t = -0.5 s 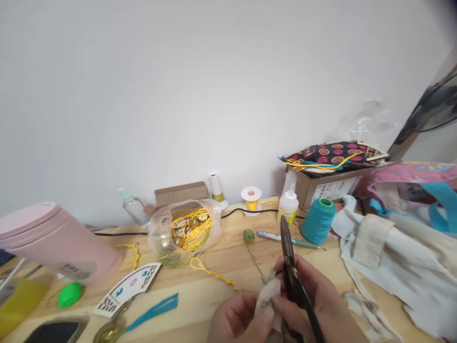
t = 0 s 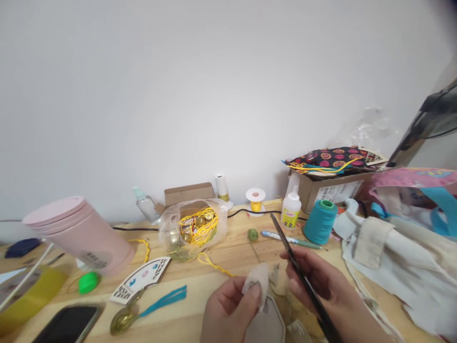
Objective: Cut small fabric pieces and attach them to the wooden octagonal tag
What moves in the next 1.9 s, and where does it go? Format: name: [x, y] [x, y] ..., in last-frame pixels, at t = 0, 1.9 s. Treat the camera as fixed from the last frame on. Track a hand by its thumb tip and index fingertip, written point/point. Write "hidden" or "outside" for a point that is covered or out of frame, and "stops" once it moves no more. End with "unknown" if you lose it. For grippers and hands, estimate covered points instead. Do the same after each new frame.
black scissors: [303, 276] [301, 303]
small white fabric piece: [257, 283] [285, 316]
left hand: [260, 286]/[258, 293] [293, 309]/[285, 321]
right hand: [281, 283]/[281, 258] [288, 315]/[275, 288]

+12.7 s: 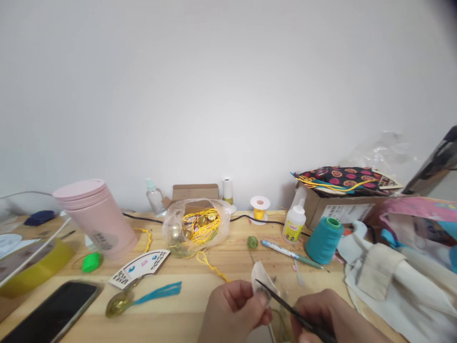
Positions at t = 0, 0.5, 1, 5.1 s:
left hand: [275, 290]/[271, 303] [273, 289]/[269, 303] [270, 287]/[264, 301] [270, 287]/[262, 304]

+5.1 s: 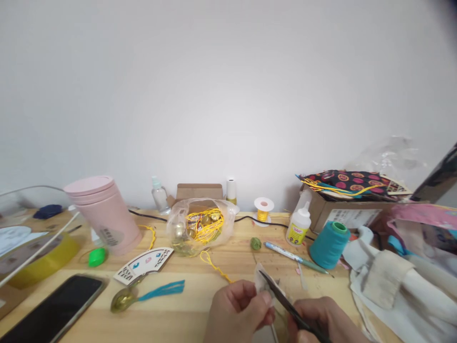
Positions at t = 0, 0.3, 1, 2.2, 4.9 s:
black scissors: hidden [292, 311] [336, 294] [327, 304] hidden
small white fabric piece: [264, 283] [263, 290] [278, 304] [293, 303] [268, 286]
left hand: [276, 289]/[267, 306] [278, 293]/[270, 305] [293, 312]/[281, 322] [305, 318]/[297, 317] [276, 282]/[274, 295]

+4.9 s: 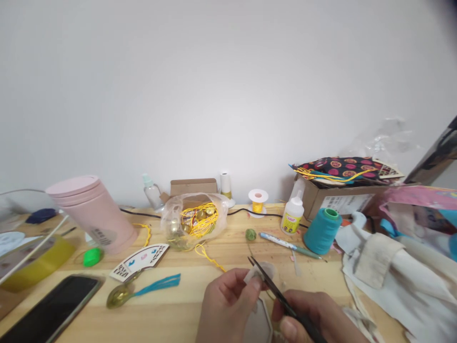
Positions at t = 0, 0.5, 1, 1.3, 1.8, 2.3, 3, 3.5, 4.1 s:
black scissors: hidden hidden [289, 303] [290, 305] [293, 308] [296, 309] [314, 288] [307, 302] [308, 290]
small white fabric piece: [258, 274] [258, 274] [258, 277] [260, 281] [261, 286] [261, 287] [274, 290] [283, 299] [283, 287]
left hand: [266, 271]/[265, 282] [265, 272]/[266, 280] [267, 274]/[268, 283] [269, 279]/[267, 290] [269, 286]/[267, 297] [269, 285]/[267, 298] [279, 292]/[279, 307] [285, 307]/[284, 322] [291, 294]/[298, 293]

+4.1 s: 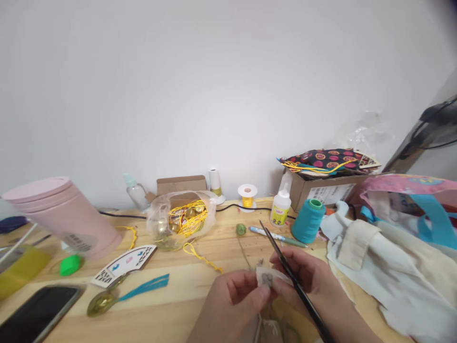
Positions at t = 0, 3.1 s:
small white fabric piece: [269, 278] [245, 275]
left hand: [275, 285]/[283, 283] [255, 276]/[257, 290]

